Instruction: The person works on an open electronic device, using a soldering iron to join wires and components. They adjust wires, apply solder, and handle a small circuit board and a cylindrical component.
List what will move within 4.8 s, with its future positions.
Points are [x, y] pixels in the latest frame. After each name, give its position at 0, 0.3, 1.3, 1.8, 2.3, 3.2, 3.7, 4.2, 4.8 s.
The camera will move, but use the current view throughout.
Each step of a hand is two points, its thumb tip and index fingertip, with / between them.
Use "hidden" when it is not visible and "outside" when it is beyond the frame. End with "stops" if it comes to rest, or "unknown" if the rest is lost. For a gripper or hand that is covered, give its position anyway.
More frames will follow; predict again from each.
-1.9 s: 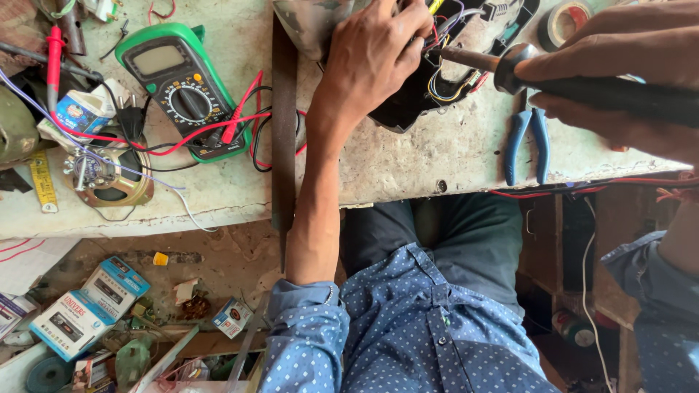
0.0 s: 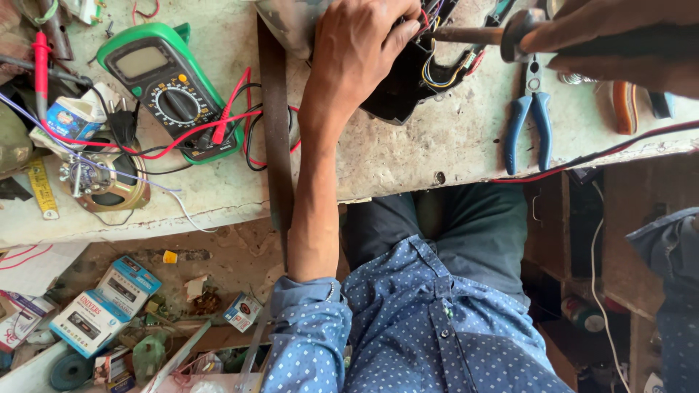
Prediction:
soldering iron with black handle: [573, 46] [576, 65] [564, 73] [560, 85] [600, 92] [568, 256] [505, 223] [506, 216] [506, 216]
open black plastic torch housing: hidden [440, 46] [436, 48] [435, 48] [434, 48] [427, 37] [416, 22] [416, 22] [407, 23]
right hand: [559, 68]/[529, 42] [567, 81]/[535, 54] [567, 100]/[531, 77] [565, 130]/[529, 105] [601, 125]/[593, 103] [544, 251]/[554, 234] [490, 209]/[490, 185] [557, 156]/[546, 140] [487, 8]/outside

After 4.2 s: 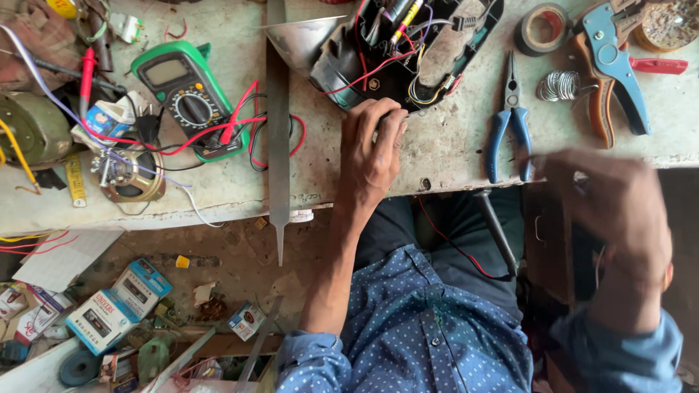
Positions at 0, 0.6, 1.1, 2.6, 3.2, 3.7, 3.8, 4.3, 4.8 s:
open black plastic torch housing: [406, 49] [401, 48] [412, 47] [412, 47] [428, 86] stops
black power cord with ribbed sleeve: [464, 22] [466, 26] hidden hidden outside stops
left hand: [403, 122]/[402, 109] [402, 122]/[401, 110] [402, 124]/[403, 111] [381, 141]/[388, 126] [369, 136]/[372, 126] [436, 69]/[443, 39] [434, 56]/[446, 26] [437, 58]/[442, 36] [418, 60]/[423, 42]
right hand: [544, 172]/[532, 156] [475, 36]/[480, 20] [562, 24]/[565, 16] outside [499, 74]/[504, 54] stops

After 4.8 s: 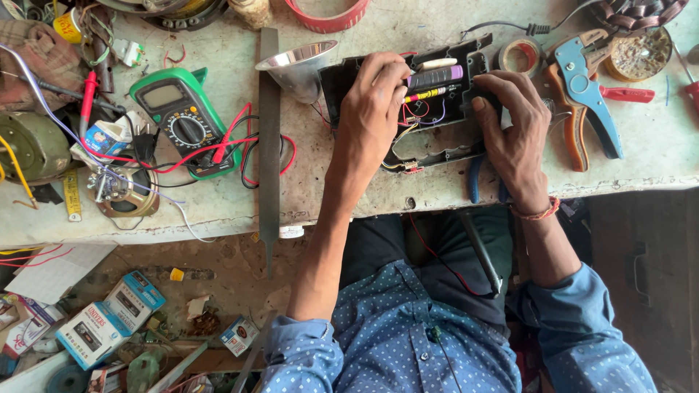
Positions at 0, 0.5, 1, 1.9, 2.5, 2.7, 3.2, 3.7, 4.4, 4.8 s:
left hand: [402, 86]/[406, 71] [384, 100]/[389, 82] [336, 132]/[326, 110] [341, 134]/[335, 116] [336, 135]/[336, 124] [338, 136]/[339, 127] [353, 136]/[344, 126] [420, 176]/[394, 147] [421, 173]/[393, 144] [421, 173]/[393, 135]
right hand: [474, 98]/[481, 81] [476, 98]/[481, 81] [479, 100]/[483, 86] [476, 101]/[484, 86] [476, 100]/[484, 87] [476, 100]/[483, 86] [474, 100]/[482, 86] [463, 113]/[471, 91] [410, 125]/[412, 113] [413, 127]/[417, 113]

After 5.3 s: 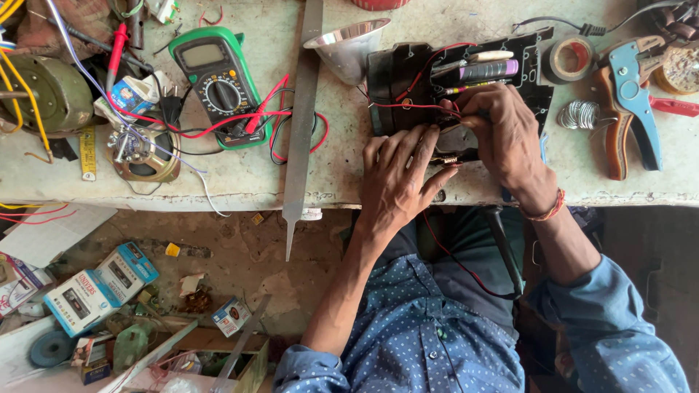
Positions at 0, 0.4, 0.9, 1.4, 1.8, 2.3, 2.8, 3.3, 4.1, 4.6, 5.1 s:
small green circuit board: [450, 110] [448, 105] [453, 103] [453, 102] [449, 107] [452, 103] [452, 100] [453, 95] [445, 111] stops
left hand: [455, 169]/[433, 124] [452, 169]/[435, 125] [447, 175]/[449, 142] [441, 169]/[447, 133] [427, 168]/[454, 142] [434, 169]/[451, 141] [437, 173]/[449, 140] [441, 171]/[448, 140] [437, 130]/[428, 88] [435, 124]/[426, 86] [434, 124]/[426, 86]
right hand: [460, 115]/[471, 108] [464, 91]/[475, 89] [470, 83]/[474, 81] [475, 93]/[461, 80] [459, 102]/[451, 86] [464, 84]/[461, 82] [468, 79]/[466, 76] [465, 84]/[467, 74] [465, 95]/[459, 85] [478, 116]/[463, 105] [467, 135]/[470, 120]

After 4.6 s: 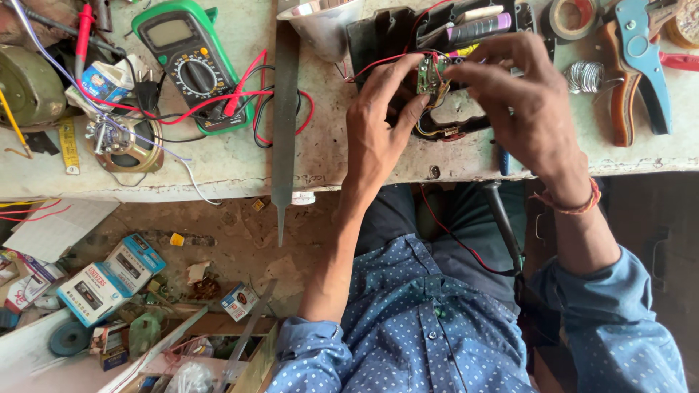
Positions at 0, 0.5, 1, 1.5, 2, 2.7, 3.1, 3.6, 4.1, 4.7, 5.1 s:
small green circuit board: [431, 76] [433, 78] [436, 85] [429, 92] stops
left hand: [427, 95]/[415, 53] [426, 96]/[416, 54] [425, 104]/[417, 66] [421, 107]/[415, 66] [415, 107]/[407, 63] [421, 111]/[414, 64] [424, 113]/[417, 66] [422, 113]/[414, 67] [421, 114]/[413, 68] [420, 114]/[412, 73] [372, 104]/[373, 87]
right hand: [472, 83]/[455, 72] [461, 105]/[464, 89] [466, 102]/[472, 78] [455, 117]/[458, 93] [467, 98]/[479, 79] [454, 116]/[456, 100] [455, 116]/[451, 95] [453, 119]/[452, 101] [452, 121]/[455, 100] [454, 122]/[460, 96] [455, 119]/[461, 91]

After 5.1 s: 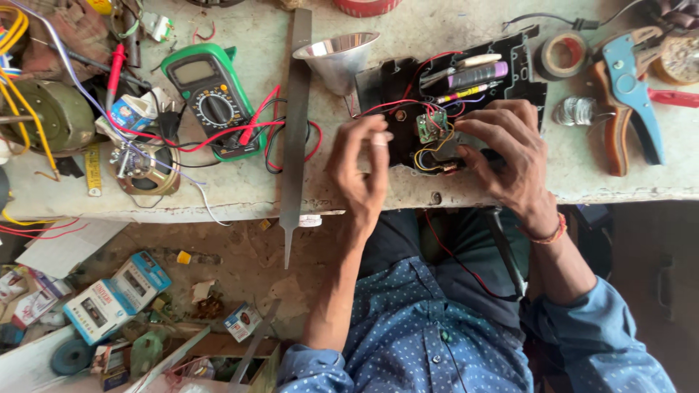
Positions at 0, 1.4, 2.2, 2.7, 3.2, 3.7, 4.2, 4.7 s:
open black plastic torch housing: [450, 105] [451, 101] [449, 100] [450, 99] [448, 99] [450, 90] stops
small green circuit board: [433, 127] [433, 127] [433, 127] [433, 127] [433, 127] [430, 110] stops
left hand: [377, 135]/[378, 120] [375, 105]/[366, 91] [356, 95]/[340, 88] [367, 107]/[355, 103] [369, 134]/[361, 123] [415, 119]/[413, 111] [414, 127]/[414, 115] [418, 128]/[417, 118]
right hand: [457, 149]/[461, 124] [454, 148]/[458, 123] [453, 146]/[459, 121] [453, 146]/[458, 121] [454, 146]/[461, 119] [455, 135]/[464, 113] [423, 134]/[427, 118] [429, 124]/[432, 113]

